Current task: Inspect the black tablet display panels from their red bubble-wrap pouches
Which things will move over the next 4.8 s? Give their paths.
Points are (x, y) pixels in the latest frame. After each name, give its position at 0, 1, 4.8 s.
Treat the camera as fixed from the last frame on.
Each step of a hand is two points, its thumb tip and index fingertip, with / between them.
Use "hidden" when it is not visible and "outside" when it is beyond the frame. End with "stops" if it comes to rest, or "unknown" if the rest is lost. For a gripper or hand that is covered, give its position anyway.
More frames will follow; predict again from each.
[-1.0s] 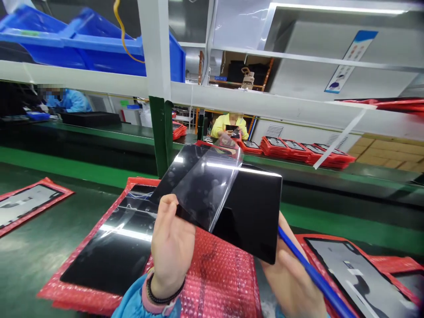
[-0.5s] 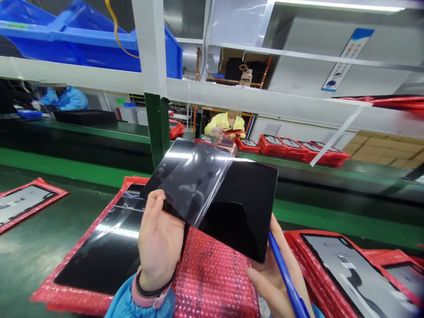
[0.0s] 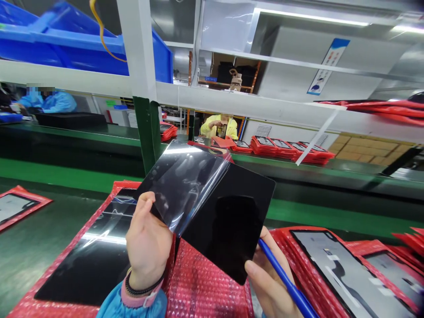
black tablet display panel with clear film: (209, 205) (211, 242) (230, 250)
blue pen-like tool: (295, 283) (350, 308) hidden

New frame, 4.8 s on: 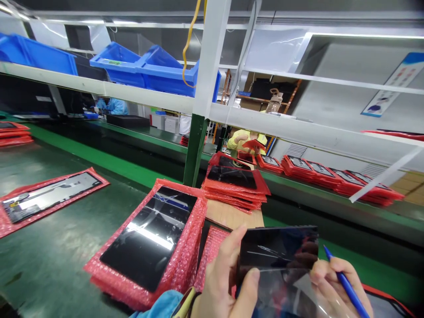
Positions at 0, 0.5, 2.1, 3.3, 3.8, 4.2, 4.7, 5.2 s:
black tablet display panel with clear film: (278, 278) (277, 275) (285, 282) (274, 287) (275, 291) (278, 287) (289, 287) (269, 293)
blue pen-like tool: hidden (334, 280) hidden (370, 309) (368, 307) (372, 306) (377, 303) (356, 317)
left hand: (253, 269)/(241, 228) (263, 276)/(241, 220) (261, 295)/(258, 240) (247, 232)/(250, 240) (246, 232)/(247, 238) (246, 233)/(250, 225) (253, 255)/(264, 239) (242, 236)/(249, 228)

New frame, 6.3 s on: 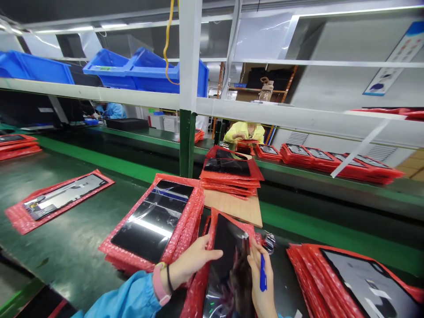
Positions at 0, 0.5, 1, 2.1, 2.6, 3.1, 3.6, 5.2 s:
black tablet display panel with clear film: (229, 269) (163, 230) (152, 215) (156, 216) stops
black tablet display panel with clear film: hidden (223, 270) (223, 270) (223, 270) (227, 271) (230, 275) (232, 266) (241, 222)
blue pen-like tool: (263, 272) (279, 267) (285, 277) (267, 306) (276, 291) (278, 291) (318, 313) (317, 268)
red bubble-wrap pouch: (222, 269) (164, 236) (152, 220) stops
left hand: (223, 256)/(224, 246) (163, 203)/(166, 190) (155, 194)/(156, 185) (203, 265)/(202, 244) (213, 263)/(209, 241) (217, 254)/(211, 242) (223, 251)/(224, 232) (230, 209)/(228, 202)
right hand: (251, 253)/(254, 246) (274, 248)/(269, 244) (276, 252)/(271, 246) (234, 286)/(248, 306) (252, 272)/(259, 295) (253, 272)/(260, 294) (284, 266)/(270, 269) (271, 220)/(274, 236)

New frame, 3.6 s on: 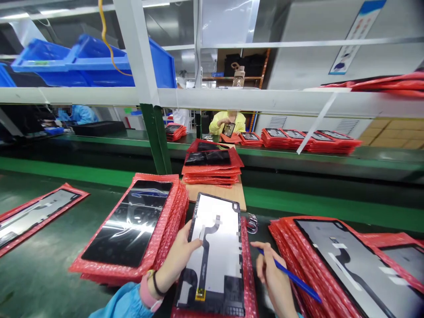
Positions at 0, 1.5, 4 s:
black tablet display panel with clear film: (213, 253) (213, 210) (193, 187)
blue pen-like tool: (290, 275) (281, 238) hidden
left hand: (204, 240)/(205, 222) (201, 200)/(201, 193) (155, 186)/(160, 186)
right hand: (261, 241)/(251, 246) (242, 203)/(247, 217) unknown

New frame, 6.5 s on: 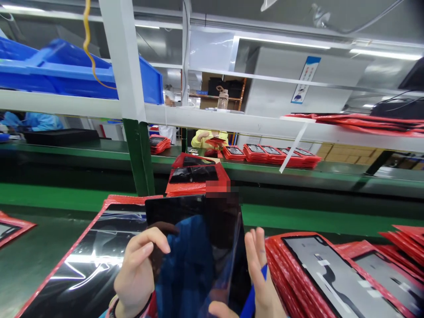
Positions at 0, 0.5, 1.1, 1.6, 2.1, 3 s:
black tablet display panel with clear film: (195, 261) (199, 260) (231, 267) (247, 265) (232, 261) (219, 268)
blue pen-like tool: (254, 296) (271, 305) (284, 253) (296, 252) (298, 259) (288, 306)
left hand: (153, 243)/(163, 256) (160, 251)/(168, 257) (199, 238)/(198, 208) outside (178, 227)/(188, 228) (195, 232)/(171, 200)
right hand: (216, 303)/(241, 257) (224, 309)/(230, 267) (252, 224)/(230, 237) (262, 220)/(239, 223) (273, 224)/(260, 223) (240, 290)/(251, 227)

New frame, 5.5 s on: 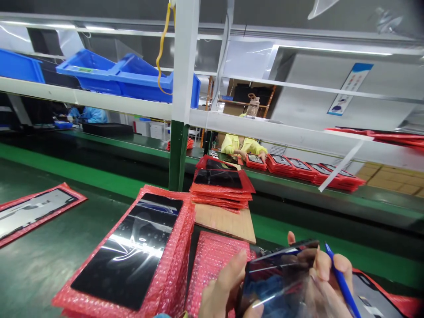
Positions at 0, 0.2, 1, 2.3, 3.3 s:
black tablet display panel with clear film: (278, 284) (273, 280) (271, 280) (268, 296) (263, 302)
blue pen-like tool: (343, 282) (336, 279) (334, 283) (343, 293) (321, 282)
right hand: (316, 274)/(336, 267) (304, 262)/(320, 260) (291, 248)/(296, 234) (299, 255)/(309, 251) (286, 250)/(301, 241)

